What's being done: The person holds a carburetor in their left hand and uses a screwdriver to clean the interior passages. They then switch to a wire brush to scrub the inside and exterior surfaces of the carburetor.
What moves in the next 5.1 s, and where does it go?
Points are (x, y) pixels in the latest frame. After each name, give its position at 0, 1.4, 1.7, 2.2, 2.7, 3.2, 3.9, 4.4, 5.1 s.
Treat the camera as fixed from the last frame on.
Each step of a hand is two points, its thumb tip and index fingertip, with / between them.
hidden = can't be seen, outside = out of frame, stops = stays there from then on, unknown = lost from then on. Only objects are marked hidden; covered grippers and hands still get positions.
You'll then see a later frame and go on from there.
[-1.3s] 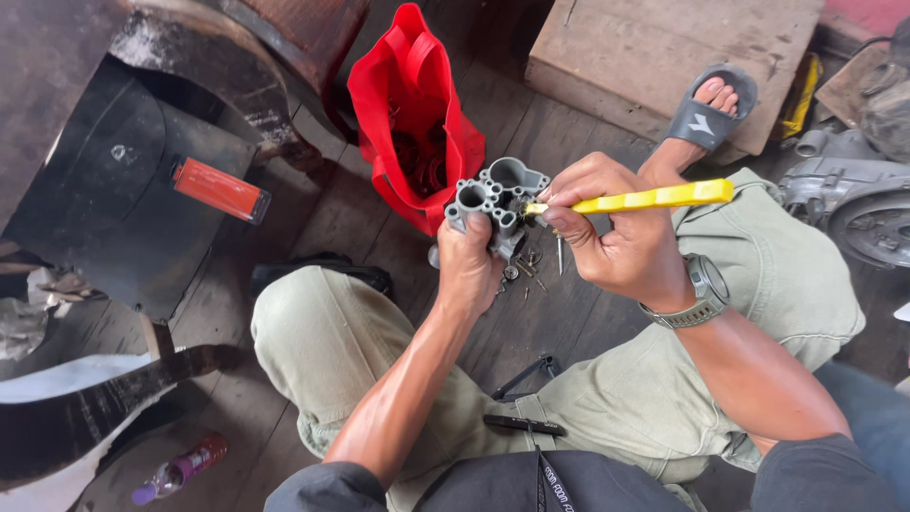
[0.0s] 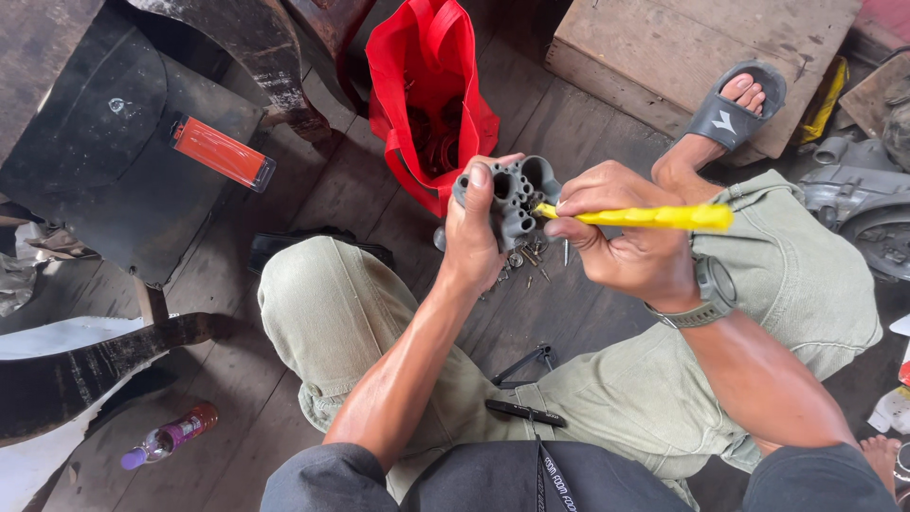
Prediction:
gray metal carburetor: (509, 199) (501, 204) (502, 205) (489, 195) (492, 191) (493, 196) (492, 196) (486, 196) (493, 201)
yellow-handled wire brush: (631, 216) (622, 255) (771, 152) (710, 178) (694, 170) (635, 190) (652, 184) (649, 188) (677, 177)
left hand: (477, 170)/(517, 166) (457, 177)/(501, 156) (442, 172)/(494, 171) (432, 162)/(504, 166) (434, 160)/(503, 161) (436, 152)/(500, 168) (438, 156)/(489, 178) (428, 155)/(486, 177) (441, 166)/(524, 184)
right hand: (552, 221)/(563, 211) (540, 237)/(552, 230) (729, 113)/(739, 125) (634, 167)/(641, 172) (620, 175)/(625, 191) (562, 189)/(570, 207) (570, 185)/(575, 200) (567, 192)/(572, 205) (604, 186)/(608, 199)

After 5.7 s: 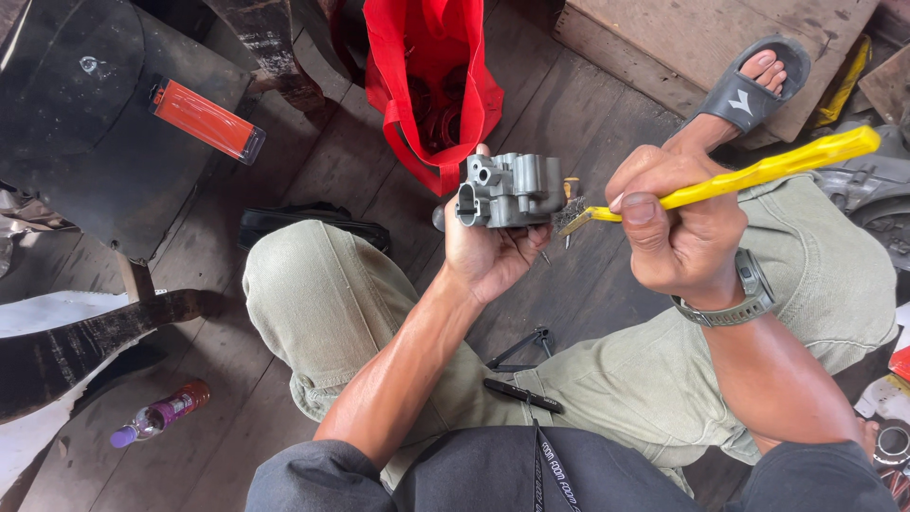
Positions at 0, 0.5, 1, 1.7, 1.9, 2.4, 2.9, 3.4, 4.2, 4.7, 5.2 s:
gray metal carburetor: (508, 191) (515, 187) (512, 189) (519, 188) (522, 186) (520, 178) (504, 175) (502, 175) (500, 171) (503, 174) (491, 168)
yellow-handled wire brush: (718, 185) (740, 157) (736, 168) (722, 192) (708, 194) (712, 212) (612, 248) (617, 238) (684, 229) (649, 242) (609, 260)
left hand: (478, 149)/(526, 178) (504, 187)/(546, 175) (499, 184)/(545, 182) (492, 160)/(539, 181) (470, 152)/(539, 172) (465, 145)/(543, 173) (445, 145)/(525, 170) (440, 148)/(521, 171) (437, 141)/(521, 133) (449, 148)/(519, 155) (419, 145)/(497, 153)
right hand: (629, 193)/(624, 204) (669, 165)/(660, 185) (658, 178)/(649, 197) (635, 201)/(630, 209) (621, 202)/(619, 209) (651, 190)/(660, 176) (563, 219)/(556, 207) (564, 208)/(560, 202) (614, 214)/(604, 204) (593, 223)/(589, 215) (563, 257)/(549, 224)

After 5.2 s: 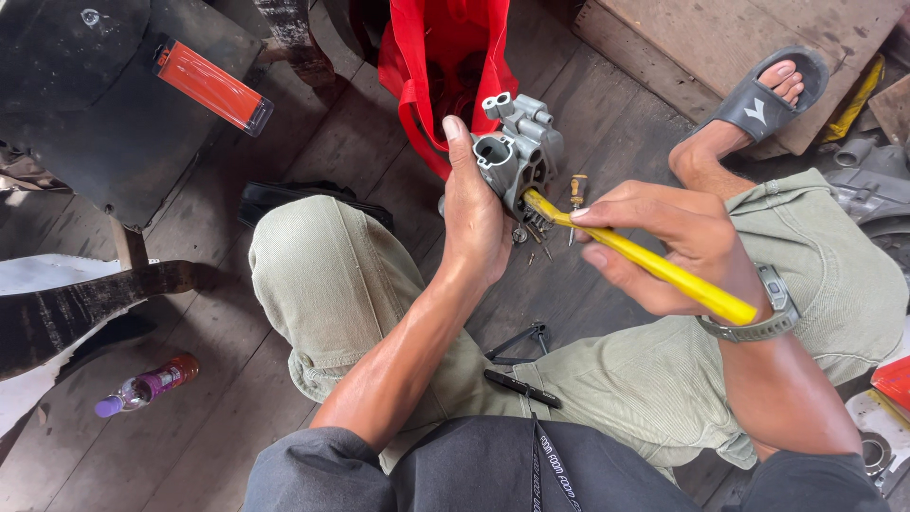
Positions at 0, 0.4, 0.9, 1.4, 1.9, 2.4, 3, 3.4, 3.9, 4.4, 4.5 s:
gray metal carburetor: (518, 154) (520, 147) (526, 149) (500, 147) (500, 156) (507, 160) (511, 160) (520, 158) (523, 169) (524, 164) (519, 160)
yellow-handled wire brush: (637, 255) (637, 255) (633, 269) (661, 214) (634, 183) (628, 207) (658, 178) (675, 170) (713, 147) (637, 198) (629, 199)
left hand: (446, 124)/(525, 138) (450, 127)/(509, 134) (490, 133)/(507, 145) (435, 113)/(523, 129) (459, 143)/(523, 128) (473, 139)/(518, 129) (457, 128)/(515, 110) (480, 136)/(514, 129) (484, 138)/(526, 130) stops
right hand: (589, 249)/(578, 214) (586, 231)/(575, 214) (577, 239)/(573, 228) (621, 207)/(623, 186) (626, 200)/(638, 182) (582, 211)/(605, 207) (627, 170)/(652, 172) (619, 172)/(648, 184) (637, 152)/(661, 174) (603, 197)/(614, 190) (590, 199)/(604, 203)

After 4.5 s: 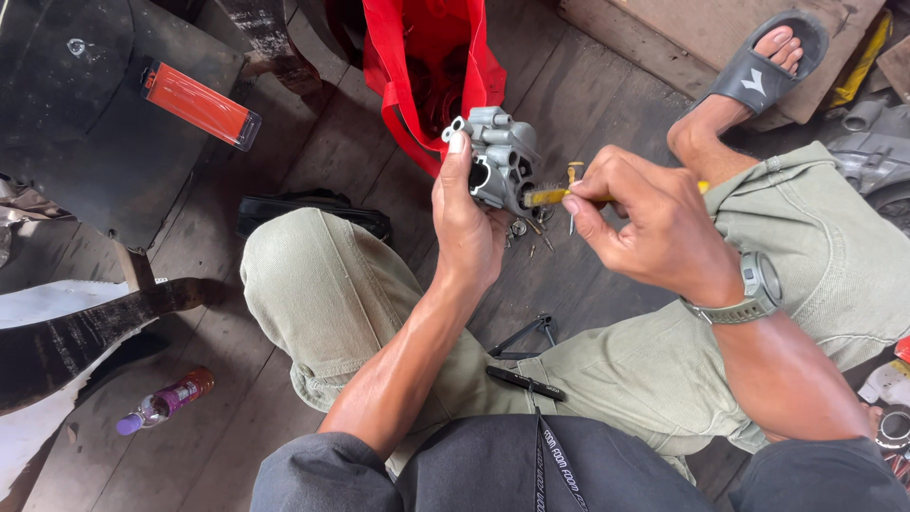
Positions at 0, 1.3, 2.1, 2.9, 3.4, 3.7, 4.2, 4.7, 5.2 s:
gray metal carburetor: (498, 159) (509, 162) (521, 167) (523, 190) (518, 170) (506, 156) (500, 154) (494, 147) (503, 147)
yellow-handled wire brush: (611, 192) (623, 177) (613, 201) (624, 213) (581, 227) (580, 221) (574, 220) (568, 230) (591, 263)
left hand: (458, 140)/(498, 128) (444, 142)/(523, 112) (447, 130)/(557, 135) (455, 131)/(583, 159) (458, 136)/(540, 138) (481, 133)/(510, 143) (495, 136)/(490, 118) (511, 149)/(487, 112) (529, 154)/(495, 106)
right hand: (572, 194)/(586, 197) (605, 178)/(611, 169) (598, 202)/(588, 186) (613, 215)/(610, 193) (576, 226)/(557, 214) (575, 225)/(547, 213) (561, 223)/(544, 223) (547, 226)/(531, 229) (557, 220)/(543, 216)

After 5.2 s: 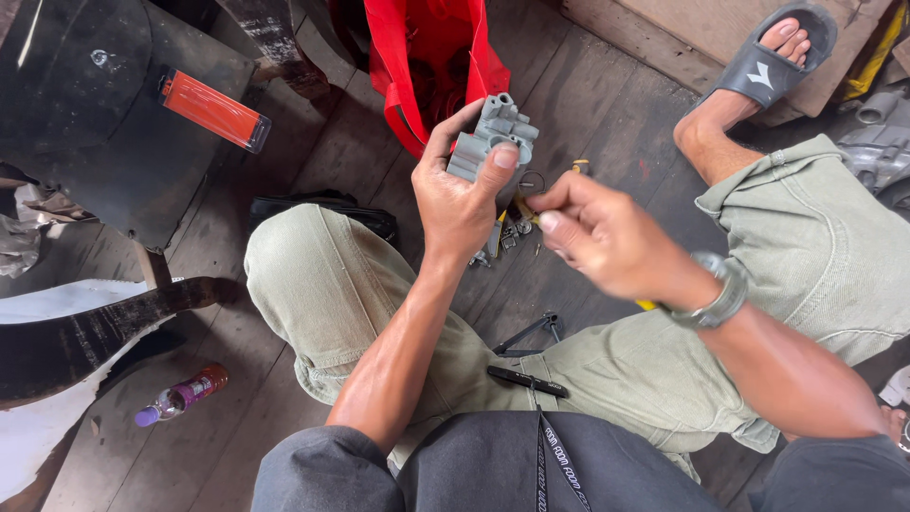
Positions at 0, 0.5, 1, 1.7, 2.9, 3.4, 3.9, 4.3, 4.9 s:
gray metal carburetor: (493, 142) (506, 163) (530, 169) (514, 169) (531, 175) (550, 186) (550, 195) (544, 195) (540, 189)
yellow-handled wire brush: (583, 256) (594, 174) (586, 231) (608, 171) (602, 171) (623, 176) (661, 115) (623, 176) (627, 171)
left hand: (517, 148)/(485, 103) (444, 121)/(515, 138) (486, 126)/(529, 163) (455, 130)/(537, 126) (482, 130)/(549, 176) (538, 140)/(557, 194) (512, 141)/(584, 166) (506, 141)/(568, 176) (518, 140)/(524, 198)
right hand: (549, 214)/(535, 210) (585, 189)/(592, 148) (543, 227)/(524, 219) (607, 166)/(608, 160) (559, 192)/(598, 175) (575, 206)/(595, 175) (661, 126)/(645, 102) (582, 188)/(591, 188) (580, 194)/(589, 203)

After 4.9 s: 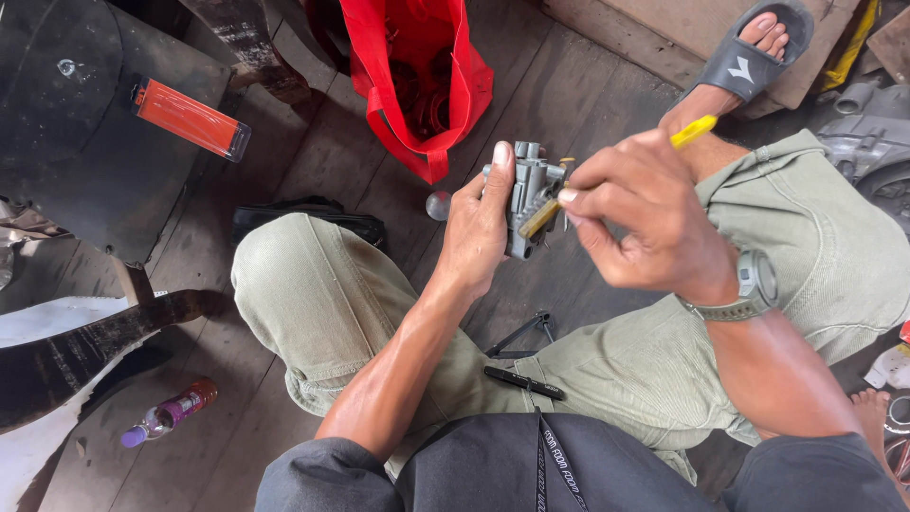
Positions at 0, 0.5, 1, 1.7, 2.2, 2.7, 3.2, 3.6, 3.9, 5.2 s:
gray metal carburetor: (529, 195) (529, 197) (537, 206) (537, 209) (532, 194) (529, 195) (526, 198) (523, 194) (525, 193) (506, 200)
yellow-handled wire brush: (616, 176) (614, 179) (607, 187) (707, 127) (613, 183) (654, 157) (637, 166) (624, 182) (618, 184) (618, 174)
left hand: (505, 146)/(513, 204) (504, 150)/(502, 212) (521, 164)/(535, 202) (525, 170)/(553, 175) (504, 157)/(544, 164) (506, 155)/(536, 173) (517, 160)/(531, 183) (511, 161)/(526, 174) (509, 161)/(524, 169) (443, 173)/(493, 140)
right hand: (569, 200)/(578, 209) (561, 206)/(575, 219) (565, 217)/(573, 224) (636, 139)/(643, 153) (571, 201)/(575, 205) (600, 174)/(601, 184) (582, 193)/(586, 201) (570, 199)/(580, 213) (554, 210)/(573, 223) (613, 178)/(615, 166)

